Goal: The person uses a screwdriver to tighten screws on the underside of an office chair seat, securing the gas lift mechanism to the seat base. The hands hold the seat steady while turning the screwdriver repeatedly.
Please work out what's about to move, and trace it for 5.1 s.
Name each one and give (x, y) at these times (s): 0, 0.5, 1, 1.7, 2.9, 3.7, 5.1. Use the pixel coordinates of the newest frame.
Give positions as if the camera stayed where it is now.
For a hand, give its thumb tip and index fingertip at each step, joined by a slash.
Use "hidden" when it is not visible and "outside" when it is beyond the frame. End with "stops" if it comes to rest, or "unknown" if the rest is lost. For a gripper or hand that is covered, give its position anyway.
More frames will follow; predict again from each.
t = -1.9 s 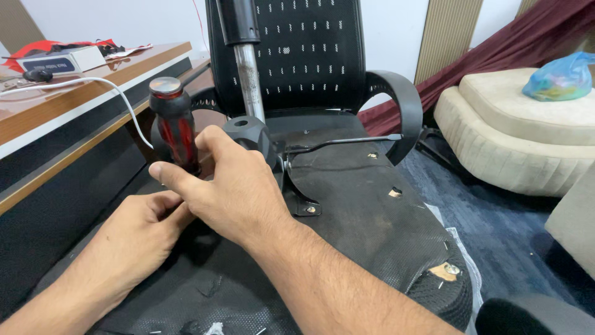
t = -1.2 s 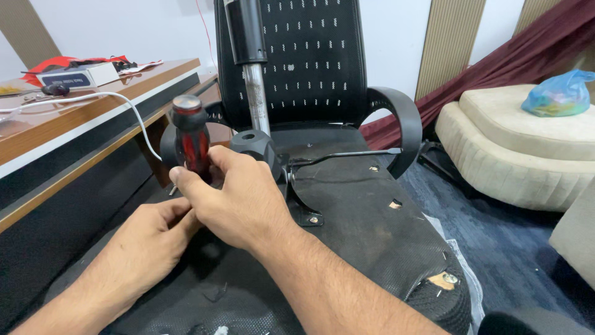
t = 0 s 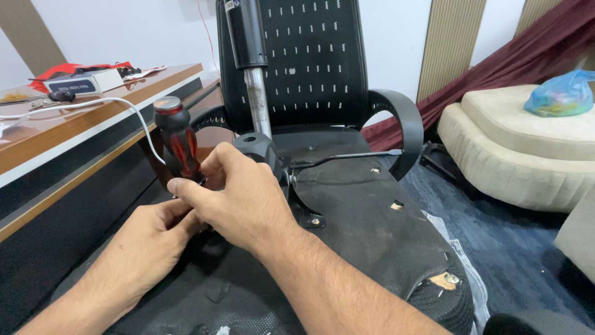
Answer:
left hand: (209, 206)/(218, 219) (208, 209)/(212, 229) (200, 210)/(209, 232) (198, 216)/(202, 236) (201, 210)/(204, 237) (207, 208)/(213, 229) (204, 221)/(208, 235)
right hand: (182, 187)/(209, 181) (183, 182)/(210, 171) (174, 191)/(195, 178) (181, 185)/(190, 169) (184, 187)/(206, 172) (183, 182)/(201, 167) (177, 179)/(195, 177)

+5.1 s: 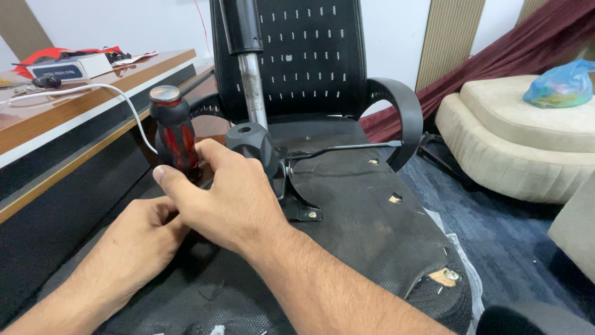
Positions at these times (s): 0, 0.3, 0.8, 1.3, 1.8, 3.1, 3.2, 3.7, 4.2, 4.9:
red and black screwdriver: (182, 152) (172, 150) (169, 152) (174, 147) (168, 152) (149, 154) (148, 154) (154, 153) (158, 147) (161, 146)
left hand: (196, 217)/(200, 231) (194, 211)/(201, 228) (192, 213)/(195, 230) (198, 205)/(202, 226) (194, 213)/(200, 228) (191, 209)/(193, 233) (191, 208)/(198, 231) (189, 202)/(194, 228) (187, 193)/(203, 202) (196, 199)/(206, 217)
right hand: (164, 175)/(185, 172) (163, 179)/(192, 171) (165, 180)/(196, 176) (172, 175)/(197, 165) (165, 182)/(192, 168) (160, 184)/(166, 147) (157, 180)/(164, 162) (166, 177)/(174, 161) (162, 180)/(183, 165) (169, 173)/(188, 158)

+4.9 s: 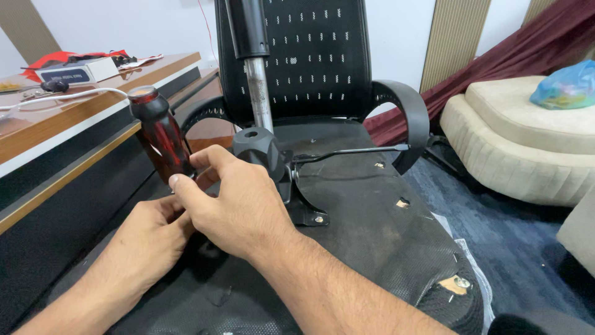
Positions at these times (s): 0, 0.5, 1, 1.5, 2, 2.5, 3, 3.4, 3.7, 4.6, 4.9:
red and black screwdriver: (171, 154) (168, 156) (162, 165) (179, 158) (179, 156) (188, 156) (184, 154) (177, 154) (177, 157) stops
left hand: (204, 205)/(213, 223) (205, 208)/(210, 223) (200, 211)/(200, 235) (198, 217)/(204, 237) (204, 207)/(212, 233) (203, 211)/(212, 232) (207, 202)/(215, 226) (207, 204)/(214, 228) (203, 211)/(206, 230) (201, 213)/(205, 229) (205, 209)/(209, 229)
right hand: (179, 181)/(196, 165) (172, 191)/(190, 168) (172, 200)/(196, 174) (171, 191)/(203, 167) (167, 185)/(191, 167) (171, 186)/(203, 177) (177, 182)/(207, 169) (173, 184)/(197, 170) (169, 189)/(182, 164) (165, 191)/(186, 175) (175, 189)/(204, 177)

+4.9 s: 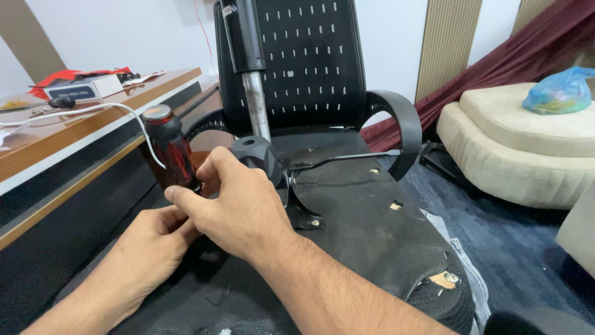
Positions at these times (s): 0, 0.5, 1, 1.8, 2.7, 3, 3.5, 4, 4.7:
red and black screwdriver: (179, 167) (185, 169) (193, 179) (219, 176) (322, 150) (326, 152) (334, 155) (331, 157) (314, 166)
left hand: (206, 216)/(210, 236) (204, 222)/(209, 236) (200, 231)/(206, 246) (210, 227)/(221, 228) (209, 199)/(219, 221) (223, 206)/(224, 225) (226, 204)/(228, 219) (219, 216)/(221, 231) (204, 212)/(207, 224)
right hand: (179, 195)/(205, 185) (179, 191)/(203, 180) (167, 193)/(185, 199) (188, 177)/(210, 195) (329, 160)/(337, 158) (320, 161)/(329, 165) (328, 166)/(337, 170) (330, 167)/(338, 170) (308, 175)/(321, 173)

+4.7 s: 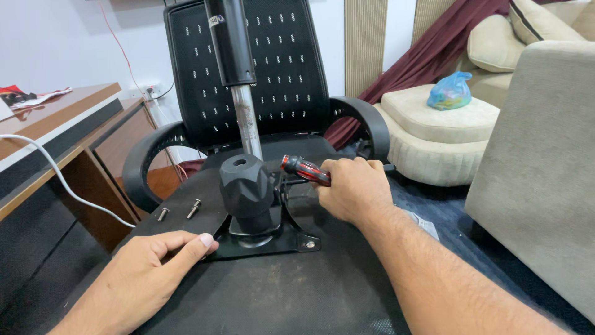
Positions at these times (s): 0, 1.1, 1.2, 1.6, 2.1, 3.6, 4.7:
red and black screwdriver: (318, 176) (262, 154) (251, 153) (204, 179) (212, 173) (173, 170) (171, 172)
left hand: (209, 245)/(209, 258) (183, 231)/(196, 218) (193, 241)/(206, 215) (197, 245)/(209, 231) (214, 234)/(224, 239) (195, 232)/(209, 235) (198, 240)/(206, 251)
right hand: (315, 186)/(325, 182) (241, 128)/(231, 154) (229, 143)/(224, 165) (181, 178)/(195, 190) (185, 169)/(204, 186) (183, 188)/(183, 181) (180, 200)/(185, 174)

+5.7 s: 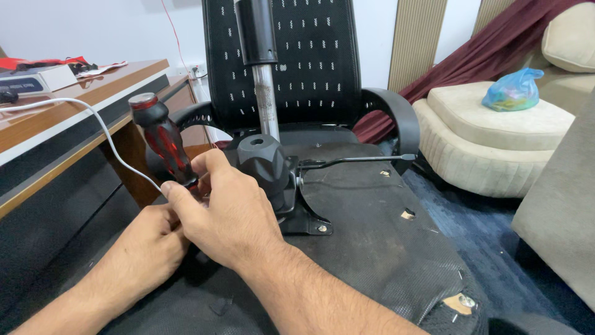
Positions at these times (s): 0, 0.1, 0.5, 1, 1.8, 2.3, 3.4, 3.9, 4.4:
left hand: (195, 224)/(201, 238) (196, 226)/(202, 239) (202, 221)/(206, 232) (205, 223)/(203, 241) (205, 211)/(208, 228) (203, 215)/(204, 228) (201, 217)/(197, 235) (196, 214)/(191, 236) (198, 221)/(201, 235)

